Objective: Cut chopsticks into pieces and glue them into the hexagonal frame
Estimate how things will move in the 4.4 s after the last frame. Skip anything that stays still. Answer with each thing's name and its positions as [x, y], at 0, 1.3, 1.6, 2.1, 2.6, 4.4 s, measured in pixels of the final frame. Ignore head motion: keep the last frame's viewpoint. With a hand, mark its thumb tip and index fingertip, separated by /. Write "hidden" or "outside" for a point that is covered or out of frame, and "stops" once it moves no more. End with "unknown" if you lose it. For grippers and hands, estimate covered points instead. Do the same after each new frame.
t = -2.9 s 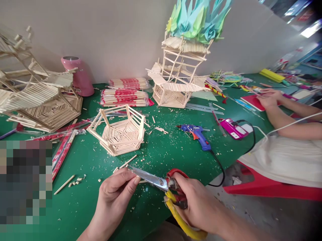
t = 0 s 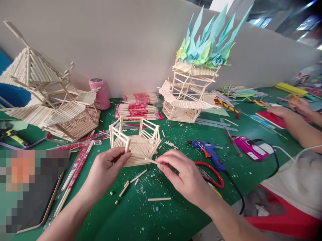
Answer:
hexagonal chopstick frame: [135, 142] [126, 139] [129, 139] [129, 140] [129, 139] [129, 134]
short wooden chopstick piece: [153, 161] [130, 146] [134, 146] [134, 145] [133, 145] [130, 138]
left hand: [130, 154]/[131, 160] [129, 143]/[125, 142] [130, 143]/[125, 143] [130, 144]/[126, 144] [127, 141]/[125, 143] [121, 128]/[122, 136]
right hand: [160, 164]/[156, 164] [137, 142]/[137, 148] [145, 148]/[146, 137] [144, 142]/[147, 147] [143, 139]/[148, 146] [141, 137]/[145, 139]

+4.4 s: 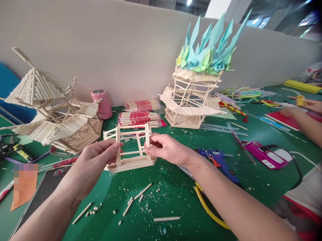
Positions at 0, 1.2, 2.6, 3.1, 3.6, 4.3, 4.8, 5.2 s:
short wooden chopstick piece: [132, 153] [141, 152] [140, 153] [132, 154] stops
left hand: [122, 143]/[123, 150] [134, 152]/[136, 157] [133, 153]/[138, 157] [122, 157]/[116, 147] [125, 157]/[124, 167] [128, 159]/[124, 168] [128, 158]/[123, 168] [121, 152]/[121, 162]
right hand: [143, 151]/[148, 153] [140, 146]/[151, 151] [139, 158]/[144, 153] [142, 154]/[148, 152] [143, 154]/[147, 154] [147, 146]/[153, 154] [143, 154]/[147, 154] [142, 152]/[148, 154]

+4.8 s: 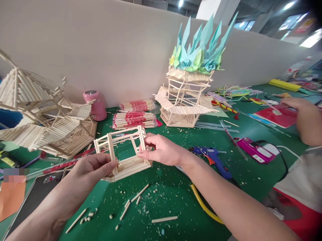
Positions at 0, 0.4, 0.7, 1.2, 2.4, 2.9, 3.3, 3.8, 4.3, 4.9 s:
hexagonal chopstick frame: [124, 154] [123, 152] [123, 152] [125, 153] [128, 159] [129, 163] [129, 162] [130, 159] [130, 159] [136, 158]
short wooden chopstick piece: [128, 159] [127, 158] [128, 158] [128, 158] [122, 167] [128, 168] [129, 167] [130, 167] [131, 167] [138, 164]
left hand: [122, 160]/[118, 171] [115, 154]/[115, 165] [122, 159]/[119, 168] [123, 160]/[118, 170] [121, 170]/[121, 166] [131, 169]/[129, 176] [131, 165]/[126, 178] [130, 163]/[126, 174] [132, 164]/[127, 175] [133, 169]/[131, 170]
right hand: [138, 155]/[142, 156] [137, 153]/[143, 155] [137, 154]/[142, 155] [144, 142]/[143, 143] [137, 164]/[129, 167] [138, 165]/[140, 173] [137, 163]/[138, 168] [138, 162]/[138, 168] [141, 164]/[141, 171] [163, 146]/[153, 141]

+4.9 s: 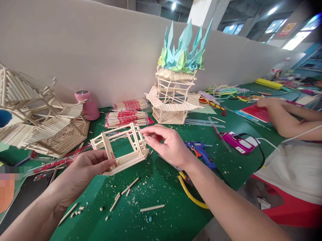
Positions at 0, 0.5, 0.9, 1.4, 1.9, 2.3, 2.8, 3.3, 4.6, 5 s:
red and yellow handled scissors: [185, 177] [185, 177] [185, 177] [185, 177] [185, 177] [185, 177] [185, 177] [185, 177] [168, 208] [163, 209]
hexagonal chopstick frame: [120, 149] [119, 148] [118, 147] [118, 147] [118, 149] [118, 150] [129, 153] stops
short wooden chopstick piece: [125, 156] [125, 155] [126, 155] [120, 157] [120, 158] [120, 158] [149, 178] [141, 198] [135, 195] [132, 198]
left hand: [119, 160]/[119, 162] [119, 160]/[118, 161] [120, 159]/[120, 162] [119, 156]/[118, 162] [117, 156]/[114, 167] [118, 156]/[116, 168] [122, 171]/[121, 178] [148, 206]/[151, 208] [135, 197]/[141, 194] [135, 201]/[141, 200]
right hand: [147, 139]/[139, 134] [144, 139]/[140, 135] [131, 153]/[127, 149] [130, 152]/[127, 158] [130, 154]/[127, 160] [130, 155]/[127, 159] [152, 183]/[152, 185] [142, 211]/[143, 216] [175, 228]/[169, 191] [170, 233]/[165, 199]

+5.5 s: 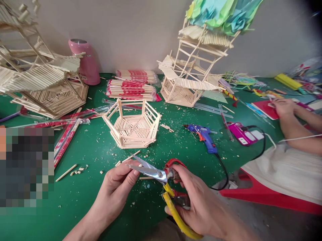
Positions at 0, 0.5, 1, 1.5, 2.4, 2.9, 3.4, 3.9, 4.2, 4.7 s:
red and yellow handled scissors: [169, 181] [168, 186] [169, 188] [171, 190] [174, 192] [175, 193] [173, 187] [174, 190] [175, 193] [178, 197]
short wooden chopstick piece: [138, 165] [139, 167] [140, 169] [142, 172] [142, 177] [142, 176] [143, 171] [143, 175] [143, 177] [145, 183]
left hand: [142, 170]/[148, 171] [141, 171]/[151, 172] [140, 174]/[153, 174] [144, 176]/[155, 179] [144, 182]/[149, 185] [144, 181]/[150, 184] [145, 175]/[149, 174] [145, 180]/[149, 183] [146, 180]/[149, 185] [149, 185]/[154, 190]
right hand: [168, 202]/[167, 175] [165, 200]/[165, 181] [175, 207]/[168, 192] [178, 204]/[171, 189] [178, 209]/[173, 189] [183, 210]/[174, 190] [172, 202]/[170, 185] [173, 206]/[172, 185] [175, 208]/[172, 188] [180, 209]/[174, 192]

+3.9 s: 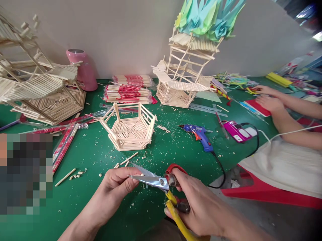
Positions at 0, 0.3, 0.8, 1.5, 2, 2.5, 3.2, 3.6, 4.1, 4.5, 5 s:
red and yellow handled scissors: [170, 187] [170, 190] [173, 193] [172, 188] [172, 189] [172, 192] [188, 171] [183, 152] [177, 150] [167, 136] [167, 136]
short wooden chopstick piece: [140, 175] [140, 176] [142, 182] [138, 174] [139, 174] [139, 176] [142, 173] [148, 174] [155, 174] [148, 174] [138, 168]
blue hot glue gun: [199, 134] [199, 134] [199, 134] [199, 134] [199, 134] [199, 134] [199, 134] [199, 134] [199, 134] [197, 131] [211, 128]
left hand: [141, 178]/[146, 182] [142, 179]/[146, 184] [146, 183]/[150, 188] [137, 176]/[141, 175] [139, 177]/[143, 176] [139, 179]/[142, 181] [143, 174]/[147, 172] [139, 181]/[149, 176] [148, 176]/[155, 175] [153, 166]/[154, 169] [136, 159]/[138, 161]
right hand: [171, 205]/[169, 183] [173, 207]/[169, 187] [178, 207]/[172, 191] [171, 210]/[170, 182] [170, 210]/[169, 185] [169, 209]/[173, 194] [184, 181]/[188, 170] [189, 165]/[187, 153] [181, 161]/[181, 151] [200, 133]/[199, 128] [209, 137]/[209, 138]

